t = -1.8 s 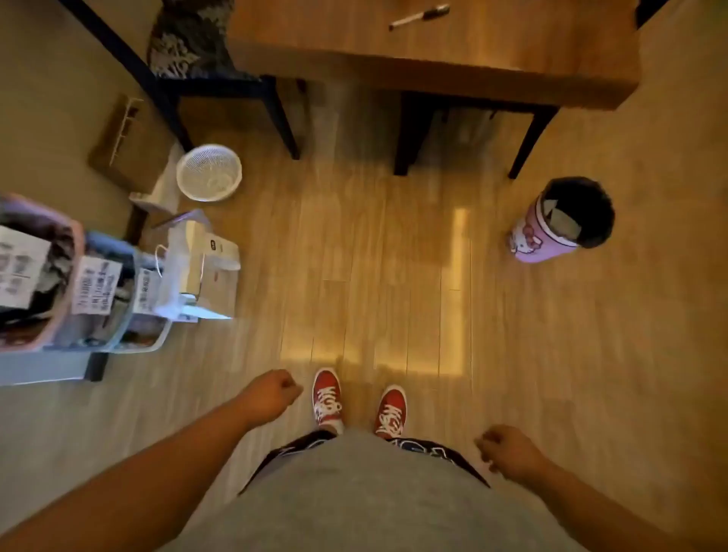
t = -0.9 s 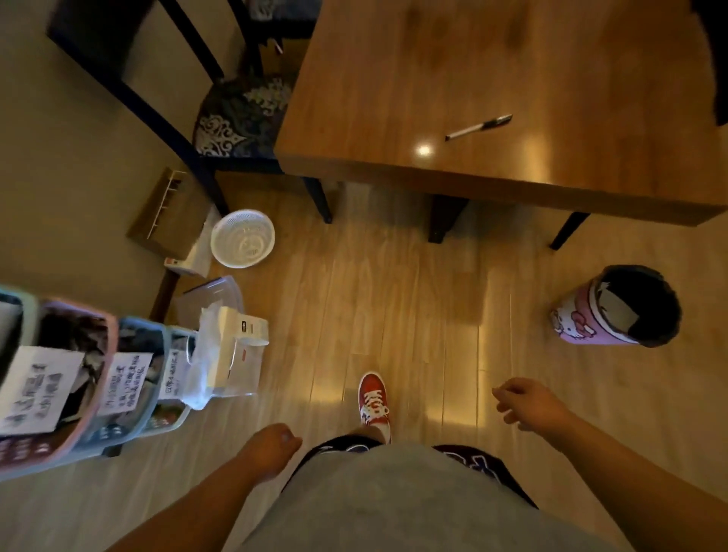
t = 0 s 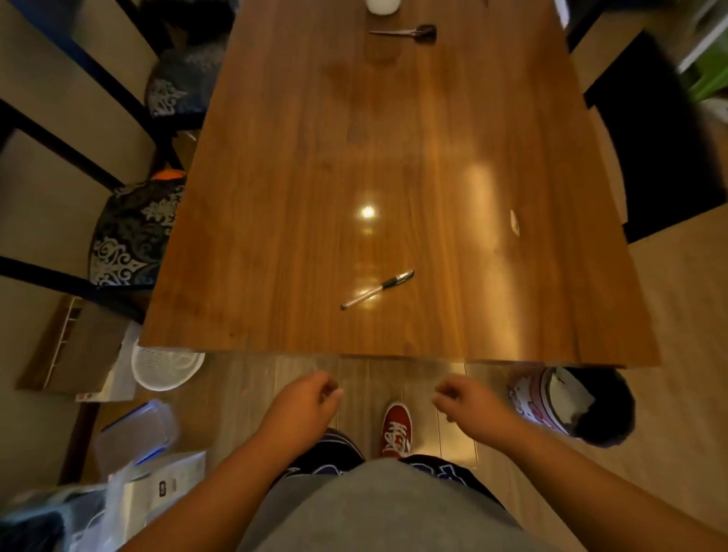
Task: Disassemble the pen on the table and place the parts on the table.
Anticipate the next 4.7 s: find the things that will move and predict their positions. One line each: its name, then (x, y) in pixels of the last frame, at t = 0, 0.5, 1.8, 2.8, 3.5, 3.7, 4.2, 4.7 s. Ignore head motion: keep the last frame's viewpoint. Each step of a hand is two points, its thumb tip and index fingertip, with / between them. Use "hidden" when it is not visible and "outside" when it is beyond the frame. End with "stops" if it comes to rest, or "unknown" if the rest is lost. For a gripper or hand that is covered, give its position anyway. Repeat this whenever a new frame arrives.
clear pen barrel with black grip: (369, 294) (384, 288) (403, 290) (412, 292) (375, 303) (344, 297) (321, 294) (333, 294)
pen cap with black clip: (400, 278) (405, 278) (430, 278) (438, 278) (506, 214) (488, 234) (440, 286) (438, 285)
small metal pen tip cone: hidden hidden hidden hidden (393, 284) (356, 278) (329, 274) (343, 274)
left hand: (343, 389)/(340, 388) (380, 277)/(372, 270) (417, 293)/(407, 290) (425, 296)/(420, 297) (375, 303)/(375, 315) (345, 299)/(346, 310) (319, 295)/(330, 302) (330, 294)/(338, 299)
right hand: (430, 397)/(434, 403) (401, 274)/(401, 281) (422, 264)/(421, 275) (439, 263)/(434, 280) (510, 190)/(505, 204) (491, 221)/(486, 228) (433, 283)/(440, 285) (429, 292)/(441, 288)

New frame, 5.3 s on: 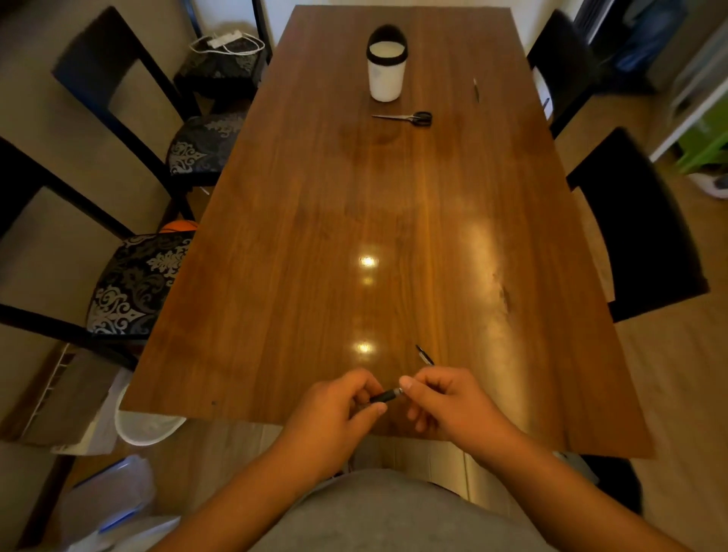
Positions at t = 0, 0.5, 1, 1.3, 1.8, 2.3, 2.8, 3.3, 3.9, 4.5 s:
clear pen barrel with black grip: (381, 397) (399, 417) (364, 421) (360, 423) (360, 426) (354, 421) (329, 395) (316, 373) (336, 382) (371, 411)
small metal pen tip cone: (400, 390) (415, 409) (385, 411) (382, 415) (381, 417) (387, 399) (394, 366) stops
empty clear pen refill: hidden hidden hidden hidden hidden (374, 406) (344, 376) (331, 356) (353, 366) (391, 395)
left hand: (384, 407)/(385, 401) (397, 423)/(402, 431) (369, 432)/(368, 424) (363, 435)/(364, 426) (361, 438)/(364, 431) (345, 426)/(357, 429) (320, 397)/(328, 400) (307, 373)/(314, 376) (329, 382)/(335, 383) (367, 410)/(375, 412)
right hand: (399, 379)/(403, 402) (411, 400)/(420, 424) (387, 409)/(389, 413) (382, 411)/(387, 424) (373, 420)/(375, 430) (381, 410)/(376, 402) (393, 365)/(388, 369) (393, 360)/(397, 365) (378, 395)/(377, 389) (385, 404)/(378, 399)

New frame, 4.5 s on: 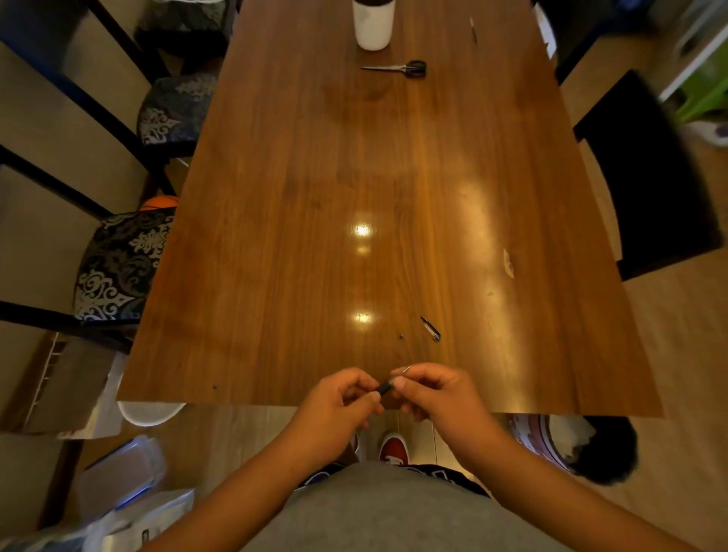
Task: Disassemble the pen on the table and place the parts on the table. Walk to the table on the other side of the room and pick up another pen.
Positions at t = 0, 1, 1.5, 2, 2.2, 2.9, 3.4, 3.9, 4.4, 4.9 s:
clear pen barrel with black grip: (381, 390) (332, 364) (310, 352) (322, 342) (326, 343) (348, 325) (341, 318) (341, 318) hidden hidden
empty clear pen refill: (402, 373) (382, 311) (375, 326) (377, 324) (377, 324) (377, 324) (377, 324) (377, 324) hidden hidden
left hand: (378, 390)/(387, 392) (325, 367)/(330, 363) (303, 353)/(309, 350) (319, 348)/(321, 346) (332, 325)/(329, 335) (357, 313)/(342, 320) (413, 355)/(399, 360) (451, 506)/(439, 503) (553, 536)/(538, 535) outside/(726, 548)
right hand: (396, 382)/(388, 378) (392, 294)/(392, 290) (375, 309)/(377, 299) (396, 295)/(406, 292) (437, 331)/(458, 307) (445, 371)/(483, 325) (482, 407)/(498, 395) outside outside outside

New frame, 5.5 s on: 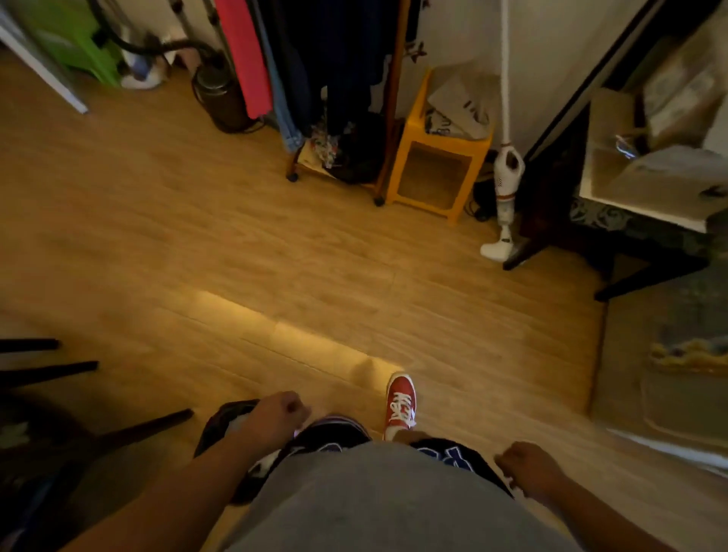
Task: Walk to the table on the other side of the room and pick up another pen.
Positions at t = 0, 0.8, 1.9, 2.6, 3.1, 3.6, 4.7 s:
left hand: (307, 407)/(298, 420) (183, 338)/(191, 346) (32, 252)/(27, 255) outside outside outside outside
right hand: (499, 461)/(507, 477) (294, 205)/(303, 208) (41, 111)/(49, 113) outside outside outside outside

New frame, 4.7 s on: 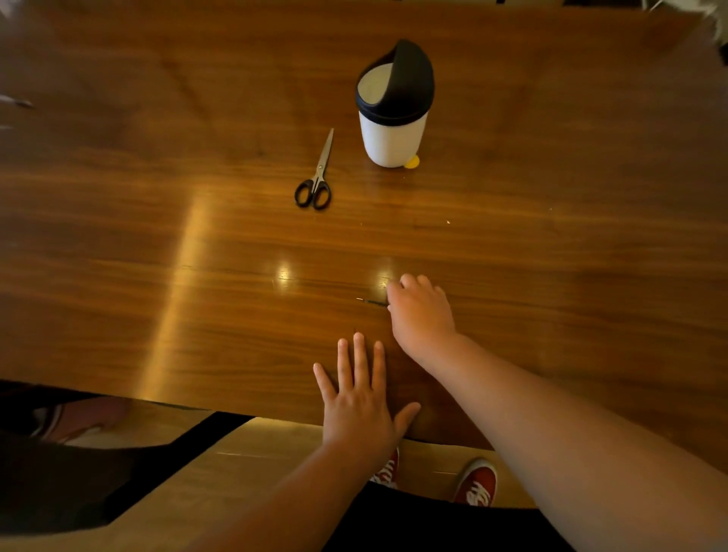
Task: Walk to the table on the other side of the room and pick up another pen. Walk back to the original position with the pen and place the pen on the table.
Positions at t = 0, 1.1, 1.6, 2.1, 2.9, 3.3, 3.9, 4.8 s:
black ink pen refill: (384, 304) (571, 501) outside outside outside outside outside outside
left hand: (418, 397)/(375, 340) (418, 544)/(410, 522) outside outside outside outside outside outside
right hand: (391, 300)/(388, 288) (582, 511)/(567, 529) outside outside outside outside outside outside

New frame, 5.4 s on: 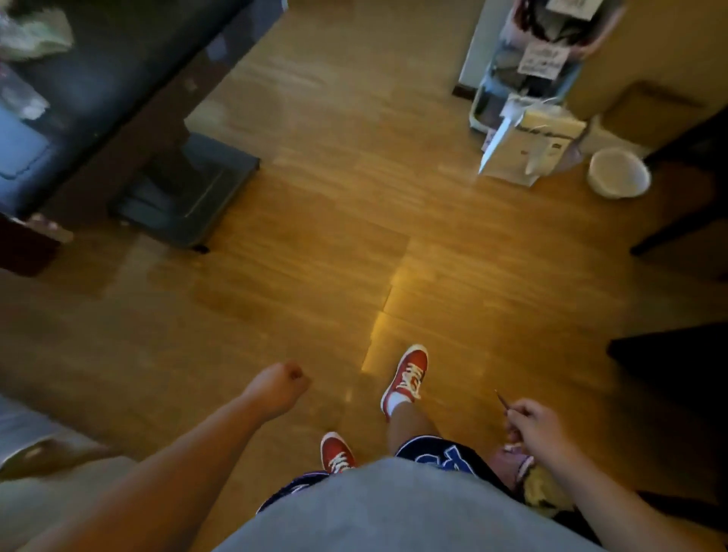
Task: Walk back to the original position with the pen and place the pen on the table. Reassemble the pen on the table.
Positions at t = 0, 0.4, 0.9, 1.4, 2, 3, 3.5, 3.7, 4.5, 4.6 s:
black ink pen refill: (506, 405) (540, 326) (544, 193) (619, 214) outside outside outside outside outside outside
left hand: (309, 380)/(302, 390) (377, 289)/(369, 297) (379, 206)/(373, 207) (505, 109)/(494, 113) (608, 112)/(601, 110) outside outside outside outside outside
right hand: (511, 417)/(503, 423) (543, 333)/(537, 337) (544, 199)/(538, 203) (616, 220)/(607, 218) outside outside outside outside outside outside

